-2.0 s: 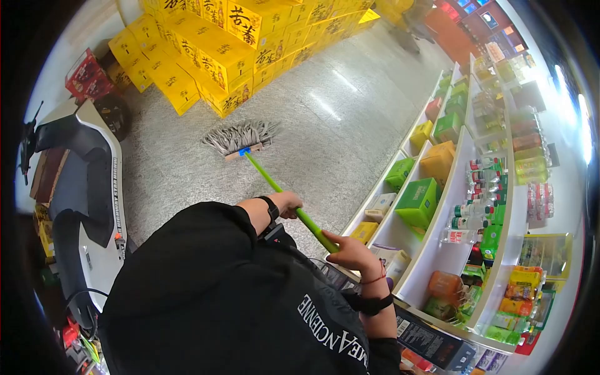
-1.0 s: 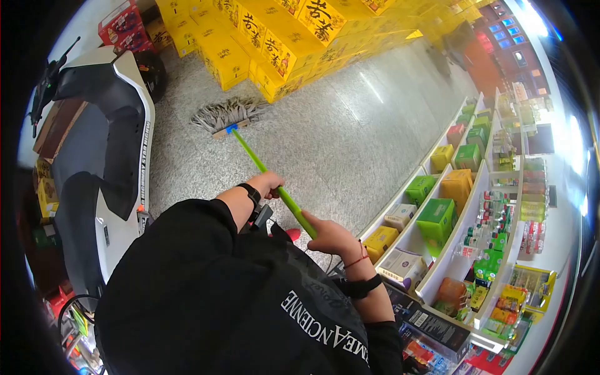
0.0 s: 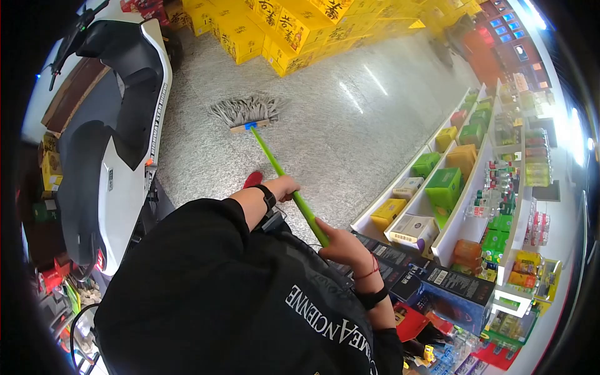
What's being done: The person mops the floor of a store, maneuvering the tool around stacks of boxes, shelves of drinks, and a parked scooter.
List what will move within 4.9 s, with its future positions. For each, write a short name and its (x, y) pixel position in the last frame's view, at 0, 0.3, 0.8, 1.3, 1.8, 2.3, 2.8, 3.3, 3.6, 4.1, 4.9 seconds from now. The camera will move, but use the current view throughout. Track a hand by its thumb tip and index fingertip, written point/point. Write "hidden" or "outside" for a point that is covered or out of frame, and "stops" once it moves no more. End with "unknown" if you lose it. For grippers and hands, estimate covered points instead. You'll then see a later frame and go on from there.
string mop with green handle: (266, 151) (249, 145) (204, 106) (200, 116) (223, 193) (245, 253) (267, 240) (296, 235) (309, 251) (318, 310) (291, 335)
left hand: (299, 188)/(295, 193) (288, 183)/(284, 187) (234, 144)/(229, 148) (229, 159)/(225, 163) (252, 235)/(246, 238) (261, 292)/(253, 294) (278, 267)/(271, 269) (302, 265)/(298, 266) (310, 283)/(305, 285) (317, 331)/(311, 333) (299, 342)/(293, 344)
right hand: (323, 251)/(319, 219) (308, 244)/(305, 213) (227, 188)/(229, 159) (224, 210)/(228, 182) (246, 309)/(251, 285) (247, 359)/(258, 342) (272, 334)/(281, 315) (306, 326)/(313, 311) (311, 341)/(319, 326) outside/(324, 367) outside

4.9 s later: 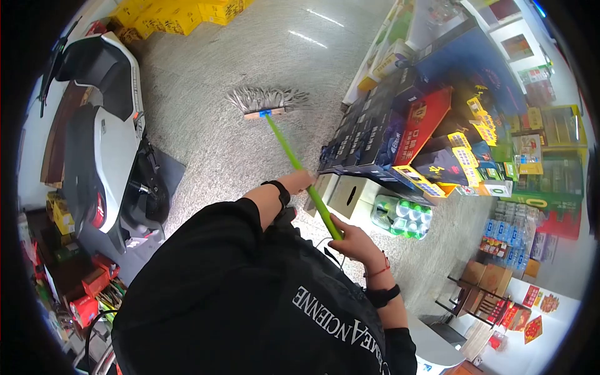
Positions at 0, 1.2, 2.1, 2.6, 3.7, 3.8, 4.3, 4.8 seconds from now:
string mop with green handle: (283, 142) (236, 214) (273, 287) (226, 307) (303, 355) (311, 360) (352, 363) (374, 352)
left hand: (314, 182)/(307, 188) (282, 242)/(278, 248) (307, 289)/(302, 294) (266, 302)/(265, 307) (332, 357)/(327, 355) (340, 366)/(334, 363) (364, 373)/(359, 372) (379, 366)/(373, 363)
right hand: (332, 243)/(333, 214) (307, 308)/(304, 284) (333, 352)/(328, 334) (299, 361)/(286, 347) outside outside outside outside

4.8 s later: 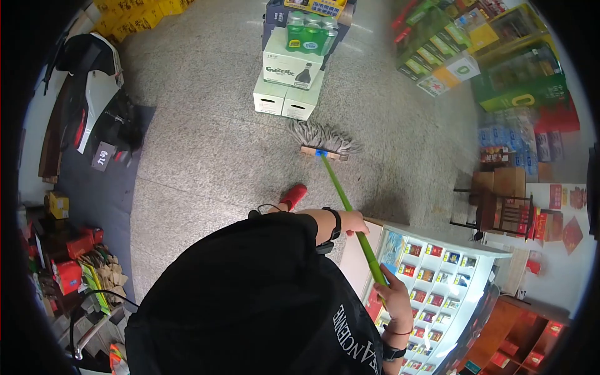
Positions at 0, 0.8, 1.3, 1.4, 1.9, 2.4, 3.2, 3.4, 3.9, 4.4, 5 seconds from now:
string mop with green handle: (335, 181) (382, 113) (413, 137) (414, 137) (414, 108) (408, 66) (437, 79) (445, 76) (450, 58) (438, 24) (431, 3)
left hand: (368, 235)/(356, 233) (387, 158)/(386, 160) (431, 177)/(422, 181) (433, 176)/(424, 180) (429, 146)/(419, 148) (422, 101)/(414, 104) (457, 119)/(450, 119) (463, 112)/(455, 112) (457, 83)/(452, 86) (440, 37)/(438, 40) (433, 9)/(432, 12)
right hand: (376, 286)/(382, 268) (406, 175)/(407, 166) (454, 204)/(450, 190) (455, 203)/(451, 190) (452, 166)/(448, 155) (445, 111)/(440, 105) (477, 130)/(472, 124) (483, 122)/(478, 117) (466, 82)/(461, 78) (444, 32)/(442, 35) (430, 10)/(430, 13)

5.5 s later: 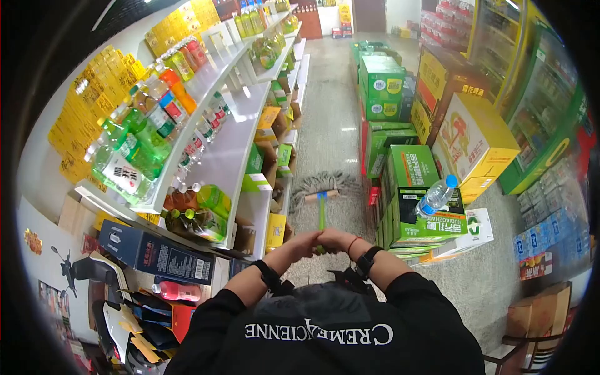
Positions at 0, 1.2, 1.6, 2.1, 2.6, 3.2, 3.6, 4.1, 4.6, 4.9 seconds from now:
string mop with green handle: (322, 213) (300, 115) (311, 95) (320, 72) (318, 66) (312, 56) (315, 47) (320, 41) (319, 35) (317, 32)
left hand: (322, 235)/(325, 240) (314, 130)/(315, 133) (316, 116)/(318, 114) (324, 83)/(326, 86) (327, 78)/(326, 79) (320, 69)/(319, 72) (320, 56)/(319, 57) (325, 50)/(324, 51) (324, 42)/(324, 43) (323, 39)/(322, 40)
right hand: (312, 242)/(317, 248) (299, 120)/(302, 125) (307, 97)/(311, 102) (318, 73)/(320, 76) (321, 68)/(322, 71) (310, 53)/(314, 57) (313, 46)/(318, 50) (320, 38)/(323, 42) (320, 33)/(322, 36) (318, 30)/(321, 33)

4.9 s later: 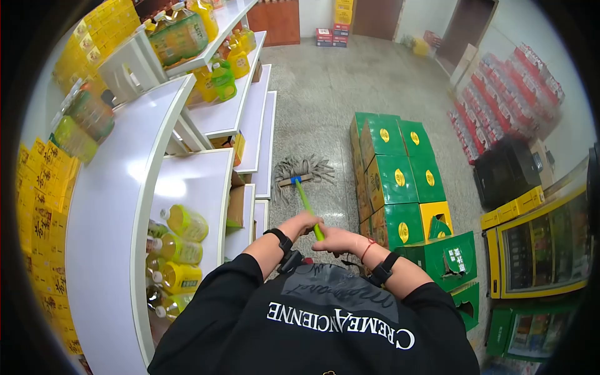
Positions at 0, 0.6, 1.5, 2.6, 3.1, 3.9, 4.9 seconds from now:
string mop with green handle: (304, 197) (313, 126) (315, 65) (323, 36) (337, 28) (363, 23) (398, 26)
left hand: (323, 222)/(320, 225) (322, 151)/(320, 154) (333, 78)/(332, 80) (334, 50)/(333, 52) (348, 38)/(346, 40) (373, 32)/(370, 32) (409, 37)/(407, 37)
right hand: (314, 250)/(321, 229) (316, 157)/(324, 154) (335, 68)/(332, 71) (331, 37)/(332, 41) (348, 28)/(347, 32) (372, 25)/(372, 28) (410, 29)/(408, 32)

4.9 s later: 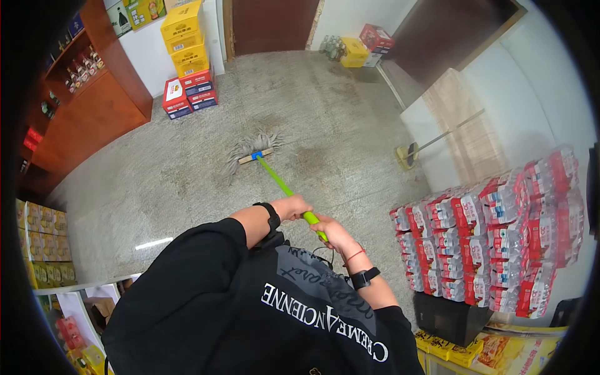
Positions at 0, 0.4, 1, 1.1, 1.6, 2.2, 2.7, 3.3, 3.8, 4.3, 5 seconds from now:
string mop with green handle: (275, 175) (322, 129) (376, 98) (382, 95) (405, 87) (410, 75) (401, 58) (402, 49) (400, 44) (388, 37) (359, 28)
left hand: (313, 209)/(306, 215) (353, 168)/(346, 171) (397, 134)/(391, 136) (402, 129)/(397, 131) (420, 115)/(416, 116) (428, 99)/(425, 100) (421, 78)/(417, 79) (418, 66)/(415, 69) (409, 57)/(408, 61) (403, 48)/(399, 51) (376, 38)/(374, 42)
right hand: (312, 226)/(309, 216) (360, 172)/(355, 168) (405, 127)/(400, 128) (411, 121)/(406, 122) (432, 109)/(427, 109) (439, 95)/(434, 94) (436, 77)/(433, 78) (437, 60)/(433, 59) (430, 51)/(427, 50) (422, 43)/(416, 41) (394, 34)/(388, 33)

